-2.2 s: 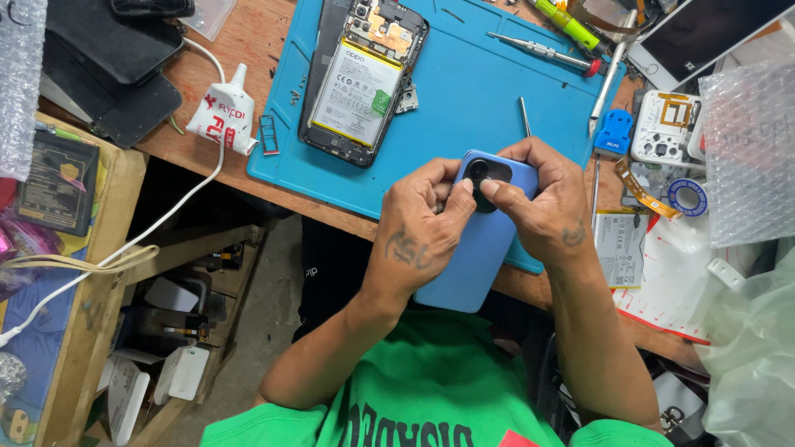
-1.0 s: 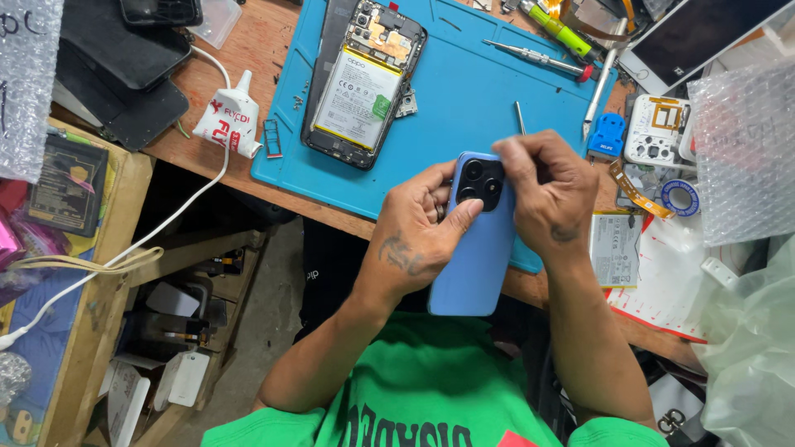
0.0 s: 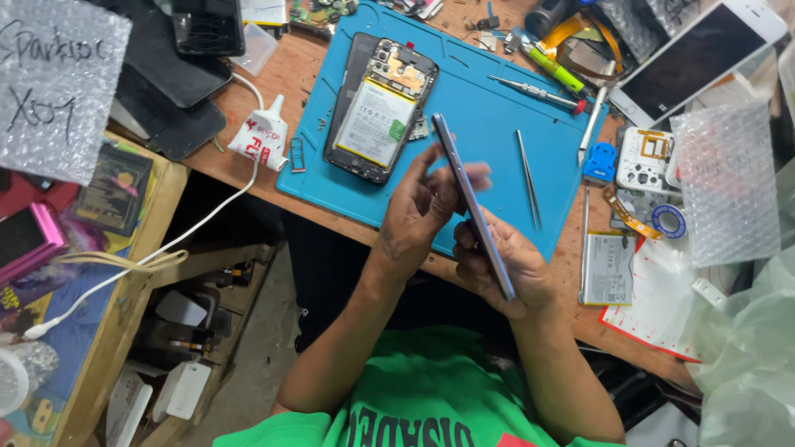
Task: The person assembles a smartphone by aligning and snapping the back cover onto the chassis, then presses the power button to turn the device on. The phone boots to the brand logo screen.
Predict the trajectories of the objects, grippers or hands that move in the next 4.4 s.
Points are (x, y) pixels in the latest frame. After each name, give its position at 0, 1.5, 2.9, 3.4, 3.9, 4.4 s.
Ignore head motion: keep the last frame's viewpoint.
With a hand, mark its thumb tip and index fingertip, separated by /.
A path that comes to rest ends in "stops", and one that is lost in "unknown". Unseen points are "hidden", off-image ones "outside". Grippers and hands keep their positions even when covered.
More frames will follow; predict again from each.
blue Tecno smartphone: (475, 206) (468, 167) stops
left hand: (456, 183)/(450, 136) (461, 178)/(469, 152) stops
right hand: (503, 233)/(459, 209) (495, 208)/(505, 166) (492, 203)/(500, 161) stops

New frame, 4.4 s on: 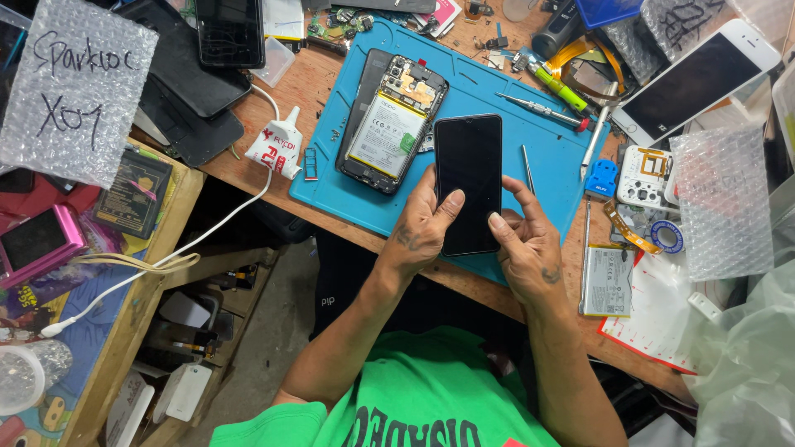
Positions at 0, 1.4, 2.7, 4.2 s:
blue Tecno smartphone: (468, 185) (444, 157) (417, 157) (426, 170)
left hand: (464, 192)/(473, 167) (492, 193)/(494, 158) (459, 182)/(452, 145) (466, 201)/(465, 167)
right hand: (491, 219)/(499, 180) (523, 200)/(513, 191) (526, 179)/(516, 168) (533, 176)/(508, 202)

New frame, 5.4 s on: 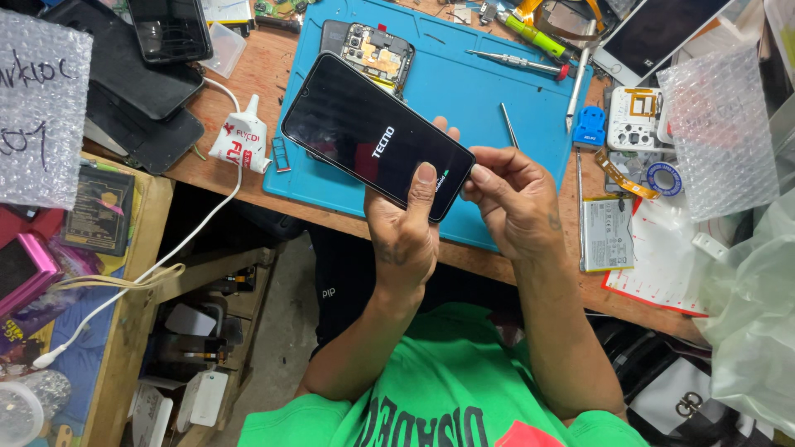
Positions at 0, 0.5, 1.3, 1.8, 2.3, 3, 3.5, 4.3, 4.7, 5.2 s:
blue Tecno smartphone: (378, 137) (385, 140) (382, 142) (387, 143) (375, 139) (403, 137) (372, 130) (366, 131) (366, 132) (334, 154)
left hand: (429, 167)/(424, 129) (436, 169)/(430, 131) (436, 168)/(430, 132) (438, 169)/(434, 136) (432, 166)/(421, 125) (456, 165)/(453, 128) (425, 155)/(417, 114) (414, 153)/(404, 111) (414, 157)/(403, 114) (387, 180)/(380, 137)
right hand: (484, 167)/(477, 156) (490, 146)/(476, 154) (483, 157)/(477, 153) (486, 160)/(481, 157) (473, 168)/(472, 149) (500, 154)/(492, 152) (483, 191)/(474, 195) (452, 202)/(445, 202) (451, 205)/(449, 204) unknown

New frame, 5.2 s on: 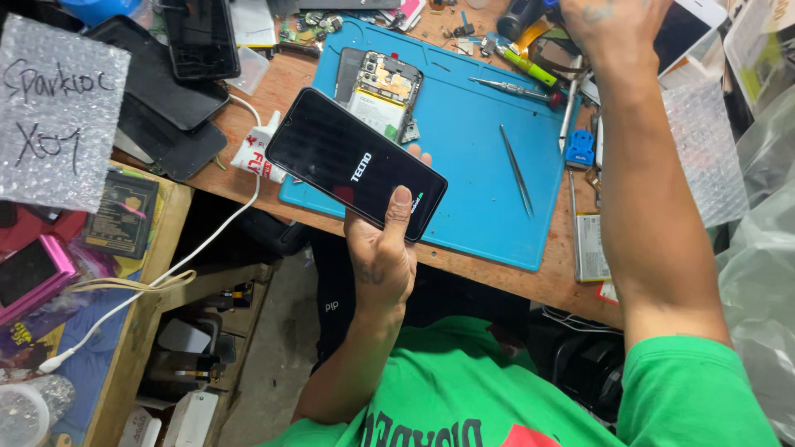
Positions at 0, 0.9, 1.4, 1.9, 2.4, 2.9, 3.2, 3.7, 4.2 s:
blue Tecno smartphone: (356, 164) (348, 163) (363, 165) (386, 164) (399, 159) (417, 160) stops
blue tape dispenser: hidden (501, 125) (478, 127) stops
left hand: (404, 189)/(397, 152) (395, 189)/(389, 153) (406, 197)/(403, 161) (424, 198)/(426, 165) (437, 192)/(432, 156) (455, 201)/(461, 167) (460, 207)/(469, 170) stops

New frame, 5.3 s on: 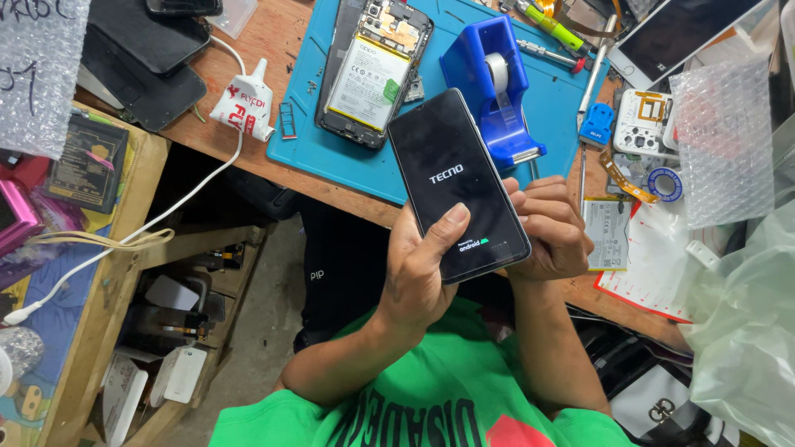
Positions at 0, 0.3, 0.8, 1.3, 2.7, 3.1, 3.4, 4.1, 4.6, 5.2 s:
blue Tecno smartphone: (457, 185) (403, 141) (395, 145) (387, 144) (424, 130) (413, 134) (414, 133) (421, 142) (468, 182) (477, 201)
left hand: (459, 205)/(471, 171) (441, 188)/(441, 139) (416, 182)/(433, 146) (407, 180)/(415, 146) (451, 188)/(448, 174) (445, 191)/(443, 164) (445, 184)/(443, 150) (433, 174)/(448, 145) (453, 196)/(469, 174) (388, 255)/(452, 215)
right hand: (500, 204)/(525, 218) (510, 209)/(498, 204) (541, 171)/(533, 176) (541, 155)/(539, 153) (469, 223)/(481, 232) (469, 216)/(480, 215) (468, 221)/(471, 205) (474, 241)/(474, 221) (493, 196)/(511, 215) (560, 192)/(547, 185)

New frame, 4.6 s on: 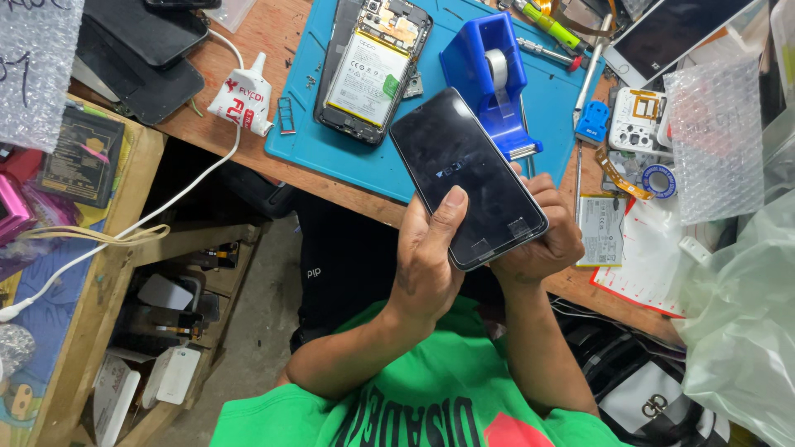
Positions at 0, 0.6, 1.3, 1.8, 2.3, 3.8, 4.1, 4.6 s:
blue Tecno smartphone: (468, 179) (476, 198) (412, 187) (393, 150) (411, 142) (417, 148) (428, 164) (435, 174)
left hand: (455, 193)/(470, 170) (391, 251)/(454, 212) (440, 222)/(455, 200) (421, 182)/(433, 153) (447, 180)/(461, 149) (437, 172)/(465, 155) (443, 188)/(469, 164) (447, 198)/(472, 177)
right hand: (492, 192)/(511, 212) (558, 189)/(545, 182) (521, 146)/(522, 139) (522, 174)/(523, 176) (495, 222)/(496, 221) (494, 229)/(498, 214) (501, 234)/(509, 225) (501, 187)/(530, 188)

